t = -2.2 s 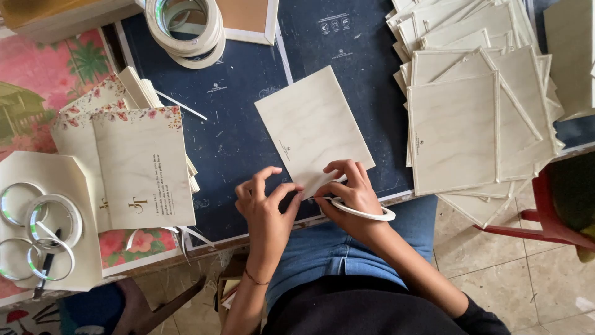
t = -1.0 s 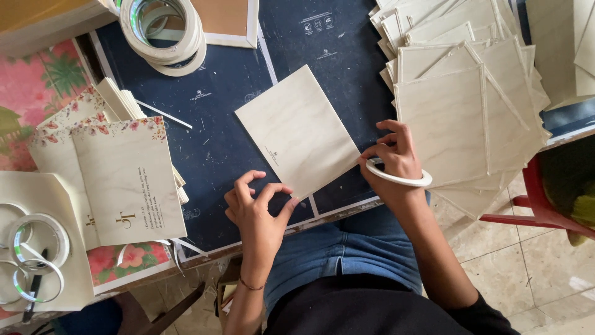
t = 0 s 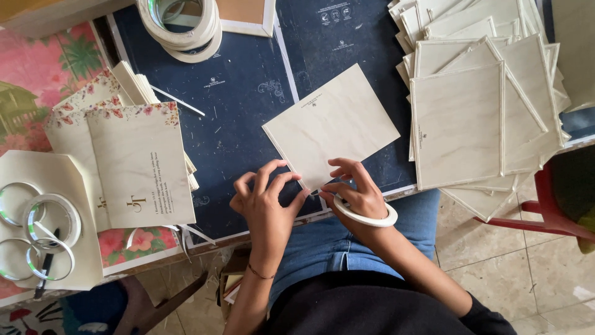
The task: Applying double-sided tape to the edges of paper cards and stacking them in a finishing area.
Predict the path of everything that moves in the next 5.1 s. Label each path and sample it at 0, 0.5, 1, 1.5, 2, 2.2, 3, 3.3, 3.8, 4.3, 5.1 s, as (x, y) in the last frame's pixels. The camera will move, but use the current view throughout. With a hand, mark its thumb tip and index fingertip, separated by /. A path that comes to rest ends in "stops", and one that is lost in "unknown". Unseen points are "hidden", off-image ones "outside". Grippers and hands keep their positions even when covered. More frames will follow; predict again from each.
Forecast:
thin white double-sided tape roll: (365, 210) (361, 195) (446, 148) (393, 187) (367, 211) (372, 211) (393, 185) (427, 166) (377, 196) (372, 210) (372, 182)
cream marbled invitation card: (331, 128) (331, 125) (333, 127) (320, 128) (325, 118) (325, 118) (320, 118) (325, 118) (330, 115) (325, 123) (327, 121)
left hand: (307, 191)/(297, 181) (311, 191)/(297, 184) (312, 191)/(298, 184) (281, 167)/(273, 158) (311, 175)/(305, 169) (311, 182)/(305, 170) (316, 188)/(303, 170) (316, 188)/(304, 170) (281, 162)/(275, 150) (310, 186)/(300, 172) (318, 191)/(299, 173)
right hand: (321, 190)/(324, 188) (317, 181)/(325, 179) (399, 133)/(406, 132) (361, 176)/(366, 178) (320, 205)/(321, 183) (330, 192)/(329, 186) (349, 170)/(353, 167) (386, 150)/(392, 150) (345, 182)/(350, 186) (328, 194)/(325, 185) (327, 177)/(334, 168)

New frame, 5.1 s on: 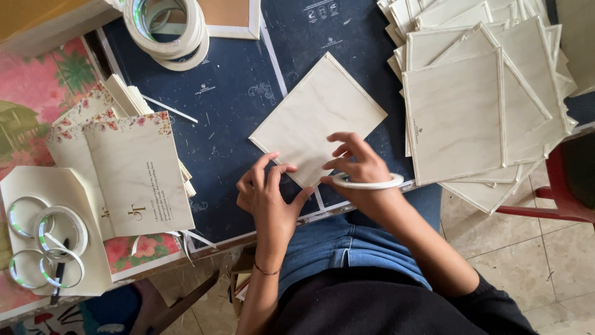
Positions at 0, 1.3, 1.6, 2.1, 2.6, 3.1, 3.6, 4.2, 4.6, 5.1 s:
thin white double-sided tape roll: (367, 181) (400, 160) (402, 163) (413, 207) (419, 233) (536, 196) (450, 200) (361, 199) (357, 199) (416, 160)
cream marbled invitation card: (318, 121) (293, 126) (292, 128) (293, 128) (331, 201) (482, 95) (464, 104) stops
cream marbled invitation card: (139, 173) (139, 173) (139, 173) (139, 173) (139, 173) (171, 175) (305, 131) (310, 124) stops
left hand: (315, 191)/(294, 174) (303, 170)/(290, 154) (349, 152)/(340, 132) (352, 149)/(330, 120) (353, 268)/(351, 199) (225, 180)/(167, 167) (284, 153)/(280, 148) (301, 189)/(297, 185) (308, 192)/(297, 185) (308, 191)/(295, 185)
right hand: (321, 177)/(328, 168) (363, 148)/(366, 149) (365, 147)/(363, 142) (371, 185)/(374, 184) (378, 220)/(394, 218) (495, 155)/(523, 149) (401, 172)/(401, 167) (315, 194)/(320, 191) (314, 191)/(318, 190) (371, 152)/(378, 149)

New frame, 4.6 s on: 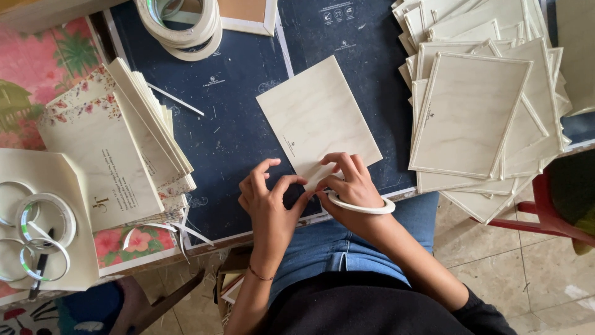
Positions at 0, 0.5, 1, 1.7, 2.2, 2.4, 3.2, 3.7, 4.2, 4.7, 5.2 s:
thin white double-sided tape roll: (361, 203) (422, 168) (405, 176) (382, 210) (373, 197) (376, 195) (372, 187) (362, 189) (431, 153) (390, 193) (366, 211)
cream marbled invitation card: (319, 124) (318, 123) (323, 117) (332, 119) (331, 118) (331, 117) (331, 117) (326, 127) (323, 126) (323, 122) (319, 118)
left hand: (312, 193)/(302, 186) (311, 192)/(300, 185) (302, 180)/(290, 173) (321, 186)/(307, 166) (316, 189)/(311, 173) (319, 190)/(321, 186) (325, 186)/(315, 177) (299, 192)/(266, 144) (299, 190)/(264, 141) (265, 149)/(248, 123) (312, 172)/(303, 163)
right hand: (318, 192)/(322, 191) (377, 157)/(385, 154) (375, 162)/(379, 162) (336, 192)/(336, 183) (327, 180)/(328, 180) (331, 178)/(334, 178) (331, 175)/(338, 173) (319, 176)/(323, 173) (391, 143)/(395, 140) (358, 177)/(362, 176) (317, 208)/(319, 169)

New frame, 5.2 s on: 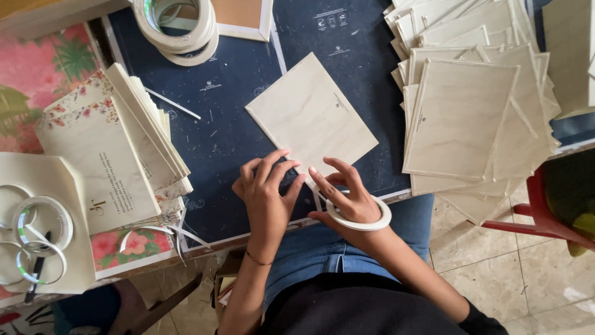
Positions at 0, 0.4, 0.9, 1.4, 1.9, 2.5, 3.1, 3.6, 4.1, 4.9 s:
thin white double-sided tape roll: (359, 213) (366, 203) (362, 191) (419, 144) (382, 185) (356, 218) (351, 200) (413, 176) (428, 165) (411, 179)
cream marbled invitation card: (311, 122) (310, 121) (309, 121) (308, 120) (314, 117) (322, 138) (324, 138) (323, 137) (322, 138) (301, 137)
left hand: (306, 175)/(297, 166) (314, 191)/(295, 167) (318, 192)/(296, 167) (318, 191)/(297, 169) (274, 171)/(253, 153) (300, 192)/(290, 178) (305, 200)/(290, 178) (305, 198)/(290, 179) (304, 197)/(289, 179) (357, 164)/(351, 141)
right hand: (311, 210)/(312, 172) (325, 186)/(328, 180) (323, 181)/(329, 180) (374, 136)/(381, 134) (346, 175)/(351, 173) (312, 205)/(309, 192) (309, 189)/(316, 189) (368, 163)/(375, 160) (388, 150)/(395, 148) (376, 162)/(379, 158)

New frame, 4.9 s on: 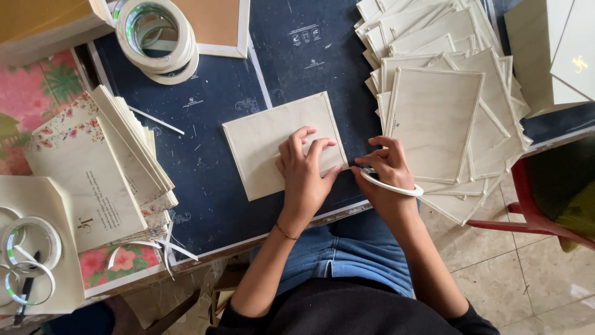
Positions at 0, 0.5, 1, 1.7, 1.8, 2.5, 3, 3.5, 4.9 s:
thin white double-sided tape roll: (390, 182) (397, 219) (398, 237) (511, 217) (514, 219) (421, 220) (383, 216) (339, 211) (383, 181)
cream marbled invitation card: (284, 146) (285, 146) (312, 208) (429, 121) stops
cream marbled invitation card: (86, 182) (86, 182) (86, 182) (116, 188) (151, 175) (272, 145) (281, 142) (284, 142) (288, 134)
left hand: (340, 170)/(332, 147) (344, 168)/(329, 130) (319, 249)/(323, 204) (163, 199)/(157, 185) (154, 201)/(153, 205) (305, 187)/(291, 179) (262, 157)/(257, 163) (277, 201)/(271, 196) (278, 197)/(262, 186)
right hand: (357, 167)/(359, 163) (359, 199)/(358, 198) (356, 228)/(365, 208) (459, 178)/(483, 165) (463, 174)/(508, 162) (369, 209)/(395, 170) (334, 189)/(335, 182) (291, 206)/(298, 202) (346, 167)/(353, 168)

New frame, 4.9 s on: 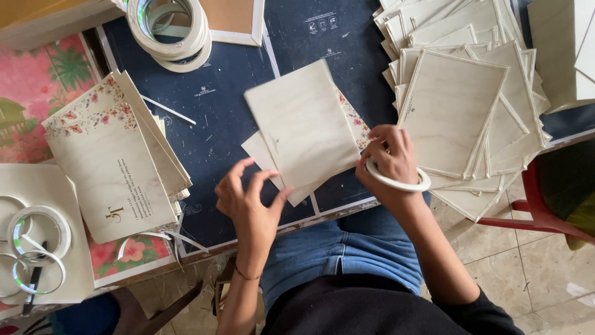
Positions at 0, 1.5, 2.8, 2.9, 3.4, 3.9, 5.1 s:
thin white double-sided tape roll: (398, 175) (351, 200) (408, 147) (396, 169) (349, 216) (360, 196) (386, 144)
cream marbled invitation card: (302, 126) (309, 131) (314, 128) (309, 124) (288, 132) (287, 133) (288, 128)
left hand: (290, 190)/(274, 178) (297, 196)/(288, 188) (290, 189)/(278, 187) (265, 174)/(255, 176) (292, 180)/(284, 175) (309, 195)/(285, 175) (309, 195)/(280, 174)
right hand: (359, 160)/(367, 161) (309, 186)/(312, 186) (376, 137)/(380, 136) (363, 160)/(367, 161) (306, 211)/(301, 180) (317, 185)/(321, 184) (355, 141)/(359, 137)

